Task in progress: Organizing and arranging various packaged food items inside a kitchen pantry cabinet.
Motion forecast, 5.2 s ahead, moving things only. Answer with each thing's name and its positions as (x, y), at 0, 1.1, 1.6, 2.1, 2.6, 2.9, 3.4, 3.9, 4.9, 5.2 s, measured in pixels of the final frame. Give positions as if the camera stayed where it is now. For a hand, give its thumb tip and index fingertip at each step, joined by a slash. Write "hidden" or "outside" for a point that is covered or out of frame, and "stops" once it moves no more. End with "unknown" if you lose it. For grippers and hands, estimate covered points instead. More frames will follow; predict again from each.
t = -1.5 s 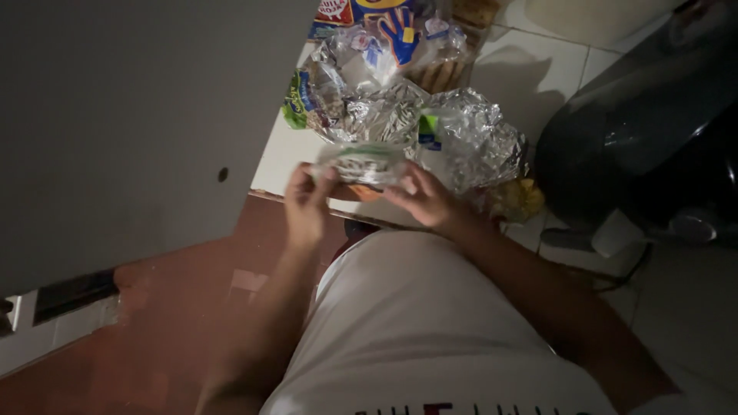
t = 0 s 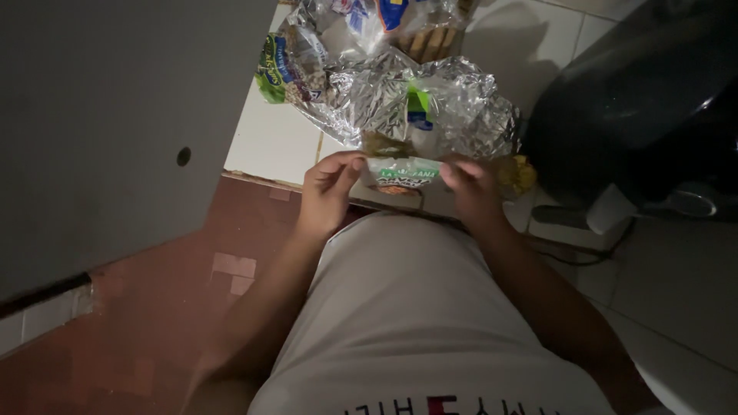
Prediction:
clear bag of yellow peas with green and white label: (400, 176) (389, 195) (383, 178) (387, 179) hidden hidden hidden hidden hidden hidden
left hand: (359, 165)/(365, 163) (376, 191)/(377, 182) (366, 174)/(369, 166) (372, 177)/(370, 145) outside unknown
right hand: (446, 168)/(440, 172) (402, 192)/(402, 178) (384, 208)/(390, 176) (399, 198)/(389, 154) unknown

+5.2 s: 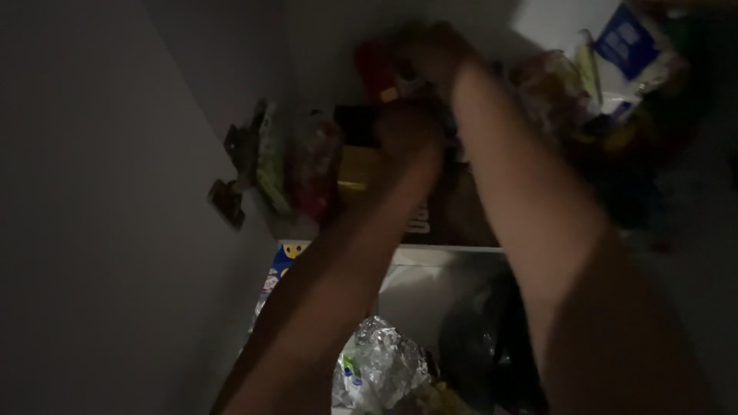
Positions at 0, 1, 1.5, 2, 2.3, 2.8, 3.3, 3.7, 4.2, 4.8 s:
clear food bag with green and blue label: (262, 351) (262, 351) (262, 351) (262, 351) (262, 351) (252, 349) (252, 356) (330, 409) outside outside
left hand: (408, 95)/(392, 90) (323, 112)/(316, 97) unknown
right hand: (432, 50)/(434, 45) (382, 75)/(391, 51) (453, 115)/(457, 94) (444, 155)/(452, 123) (416, 346)/(418, 335) outside/(325, 402) outside/(332, 406) (372, 397)/(368, 386) outside/(394, 411) outside

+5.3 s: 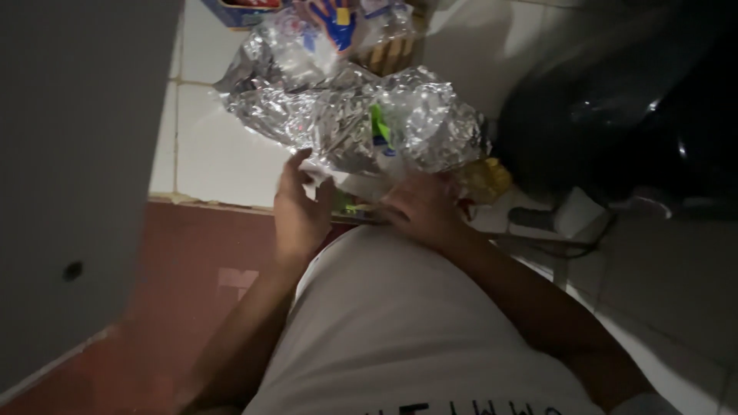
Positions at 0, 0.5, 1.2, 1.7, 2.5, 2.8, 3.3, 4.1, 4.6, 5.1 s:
clear food bag with green and blue label: (360, 198) (365, 200) (373, 193) (437, 109) hidden hidden outside outside outside hidden
left hand: (326, 173)/(306, 145) (349, 187)/(352, 173) (367, 191)/(371, 177) (413, 131)/(380, 57) unknown
right hand: (384, 214)/(387, 202) (390, 216)/(388, 192) (377, 205)/(375, 179) (465, 122)/(453, 139) unknown

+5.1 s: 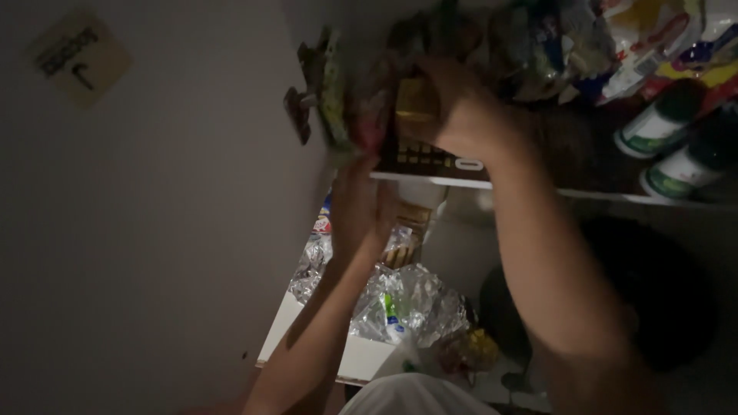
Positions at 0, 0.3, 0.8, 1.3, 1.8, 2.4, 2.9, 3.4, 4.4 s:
yellow and red La Fina box: (417, 106) (402, 117) (414, 118) (422, 129) (407, 131) hidden hidden hidden hidden
clear bag with red and yellow print: (467, 352) (467, 352) (467, 352) (467, 352) (467, 352) (467, 352) (462, 356) (457, 360) (444, 313)
empty clear plastic bag: hidden hidden hidden hidden hidden hidden (422, 315) (422, 315) (400, 314)
left hand: (388, 181)/(375, 155) (373, 180)/(360, 149) (380, 157)/(363, 122) (398, 157)/(384, 128) (381, 162)/(374, 140) (348, 302)/(342, 289) (393, 344)/(379, 314) (427, 361)/(415, 344) (416, 309)/(418, 305)
right hand: (401, 122)/(407, 63) (379, 139)/(379, 66) (410, 145)/(420, 81) (427, 160)/(446, 99) (410, 167)/(442, 113) (413, 330)/(408, 310) (456, 358)/(474, 325) (440, 369)/(461, 335) (469, 320)/(456, 296)

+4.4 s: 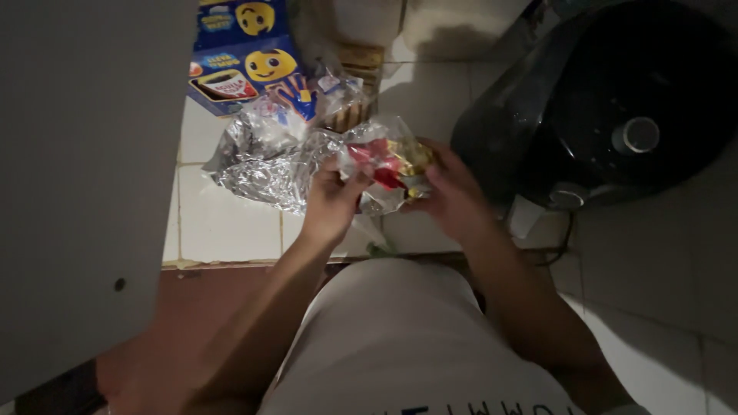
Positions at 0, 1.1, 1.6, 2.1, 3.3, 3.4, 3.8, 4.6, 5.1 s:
empty clear plastic bag: (352, 179) (355, 171) (331, 164) (411, 148) (402, 153) (400, 145) (374, 165) (351, 173) (346, 183)
left hand: (367, 169)/(371, 164) (349, 182)/(340, 179) (316, 172)/(320, 169) (322, 192)/(314, 191) (364, 206)/(355, 194) (362, 201)/(355, 203) (327, 218)/(329, 194) (262, 167)/(258, 167) (251, 168)/(249, 171)
right hand: (431, 169)/(414, 144) outside (410, 152)/(425, 100) (421, 166)/(417, 160) (402, 172)/(398, 170) (407, 163)/(401, 163) (433, 150)/(427, 149) (427, 151)/(427, 155) (421, 169)/(417, 169)

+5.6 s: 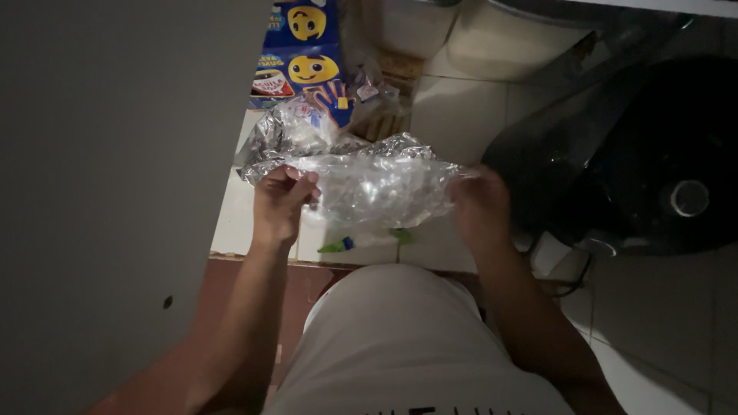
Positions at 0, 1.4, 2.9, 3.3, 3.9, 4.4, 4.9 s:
empty clear plastic bag: (383, 191) (406, 187) (462, 161) (464, 195) (489, 155) (488, 165) (480, 187)
crumpled aluminum foil sheet: (332, 154) (332, 154) (348, 184) (358, 176) (424, 154) (422, 165) (442, 159)
left hand: (313, 176)/(304, 182) (388, 227)/(386, 219) (355, 221)/(339, 168) (353, 209)/(340, 188) (426, 223)/(444, 190) (425, 233)/(427, 214) (424, 289)/(436, 270)
right hand: (459, 184)/(466, 174) (477, 179)/(467, 170) (485, 184)/(494, 175) (487, 215)/(487, 206) (501, 198)/(467, 170) (510, 203)/(475, 163) (489, 210)/(488, 203)

